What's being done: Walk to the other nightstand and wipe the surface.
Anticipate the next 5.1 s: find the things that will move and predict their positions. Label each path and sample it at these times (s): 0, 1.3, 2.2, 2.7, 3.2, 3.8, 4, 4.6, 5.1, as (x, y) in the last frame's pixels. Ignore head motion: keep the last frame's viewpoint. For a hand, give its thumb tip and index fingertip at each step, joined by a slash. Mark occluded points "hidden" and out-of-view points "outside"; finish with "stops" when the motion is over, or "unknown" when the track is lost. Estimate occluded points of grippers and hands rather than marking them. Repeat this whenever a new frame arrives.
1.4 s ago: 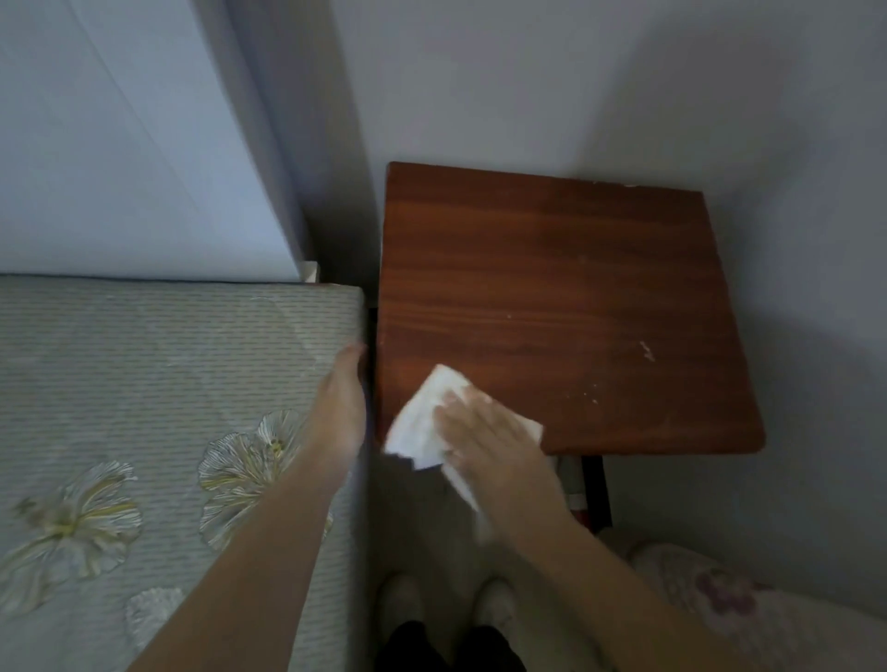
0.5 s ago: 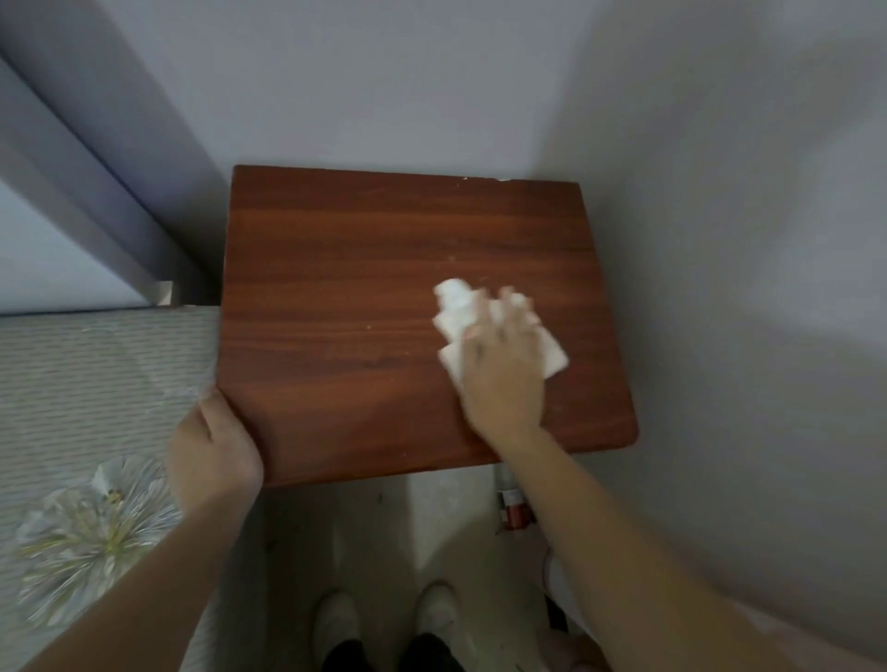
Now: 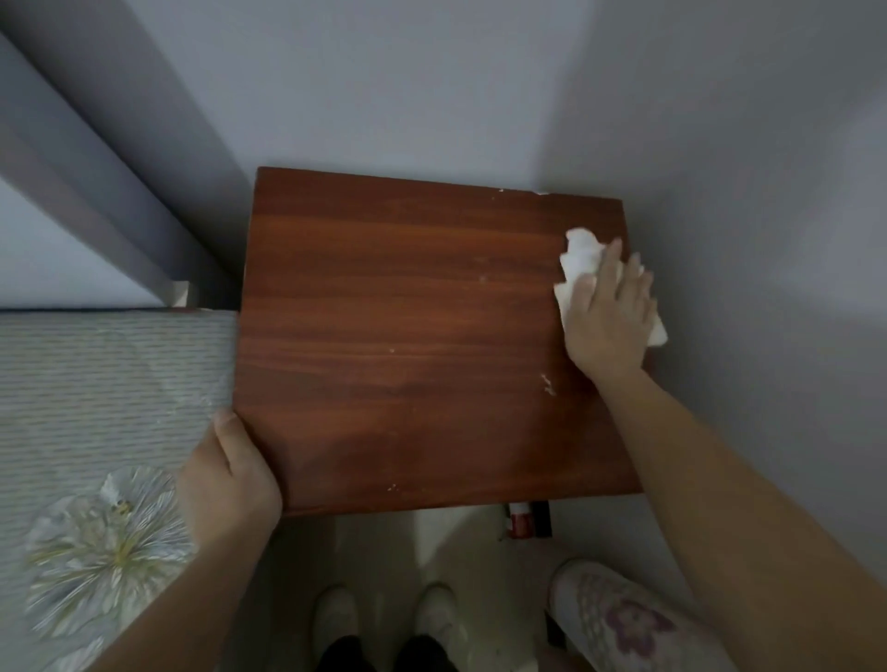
white tissue: (604, 291) (546, 237) (435, 244) (531, 316) (303, 347) (249, 449) (299, 484) (646, 450) (642, 489)
left hand: (219, 411)/(254, 449) (228, 409)/(232, 375) (194, 418)/(233, 396) (189, 420)/(236, 395) (177, 430)/(234, 392) (103, 427)/(175, 399) (176, 416)/(223, 396) (310, 437)/(226, 394) (326, 443)/(256, 385)
right hand: (587, 287)/(615, 257) (514, 221)/(538, 212) (410, 240)/(421, 205) (503, 322)/(514, 304) (291, 358)/(276, 314) (215, 482)/(209, 441) (271, 513)/(230, 483) (655, 456)/(660, 416) (677, 489)/(657, 480)

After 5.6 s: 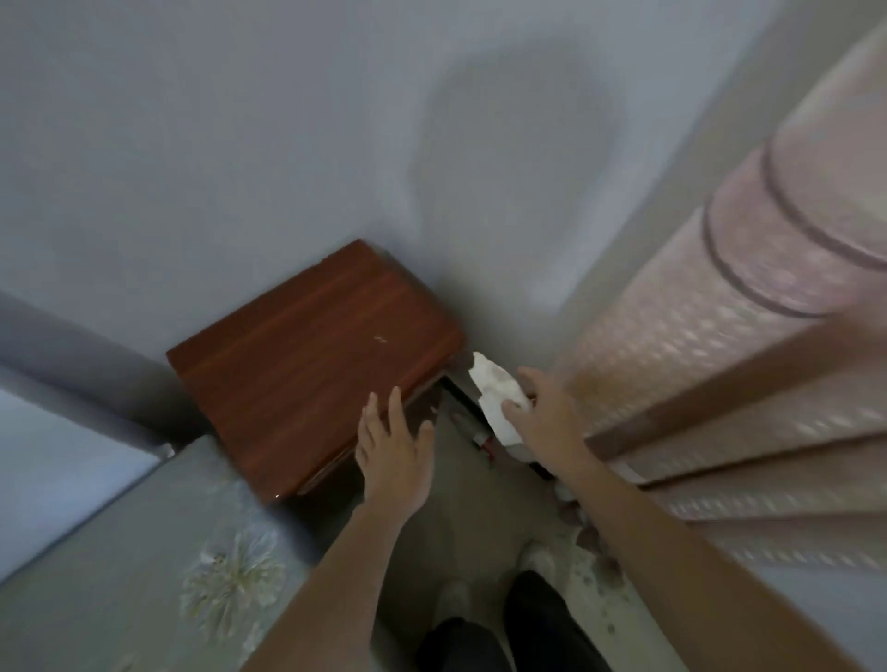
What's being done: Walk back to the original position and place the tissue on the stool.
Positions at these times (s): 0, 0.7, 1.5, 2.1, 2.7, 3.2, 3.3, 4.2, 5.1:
white tissue: (499, 399) outside hidden hidden hidden hidden hidden hidden hidden
left hand: (426, 417)/(394, 384) outside unknown
right hand: (506, 399)/(514, 369) outside unknown

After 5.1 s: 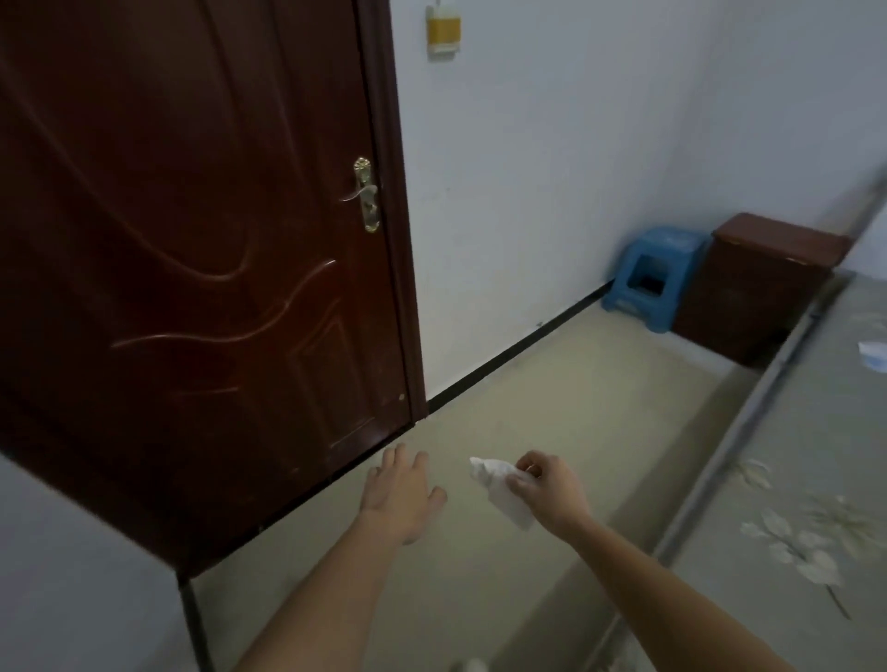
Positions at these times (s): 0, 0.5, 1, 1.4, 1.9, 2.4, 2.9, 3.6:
white tissue: (503, 488) (582, 333) (653, 259) (681, 207) (706, 192) (705, 179) (687, 205) (670, 232)
left hand: (442, 483)/(426, 457) (545, 323)/(537, 310) (624, 251)/(619, 246) (655, 203)/(650, 201) (678, 190)/(675, 185) (684, 179)/(679, 177) (664, 209)/(662, 210) (657, 240)/(652, 226)
right hand: (510, 477)/(514, 477) (590, 329)/(592, 330) (657, 253)/(660, 254) (685, 205)/(687, 204) (711, 187)/(712, 189) (709, 174)/(710, 177) (691, 203)/(691, 206) (670, 234)/(671, 234)

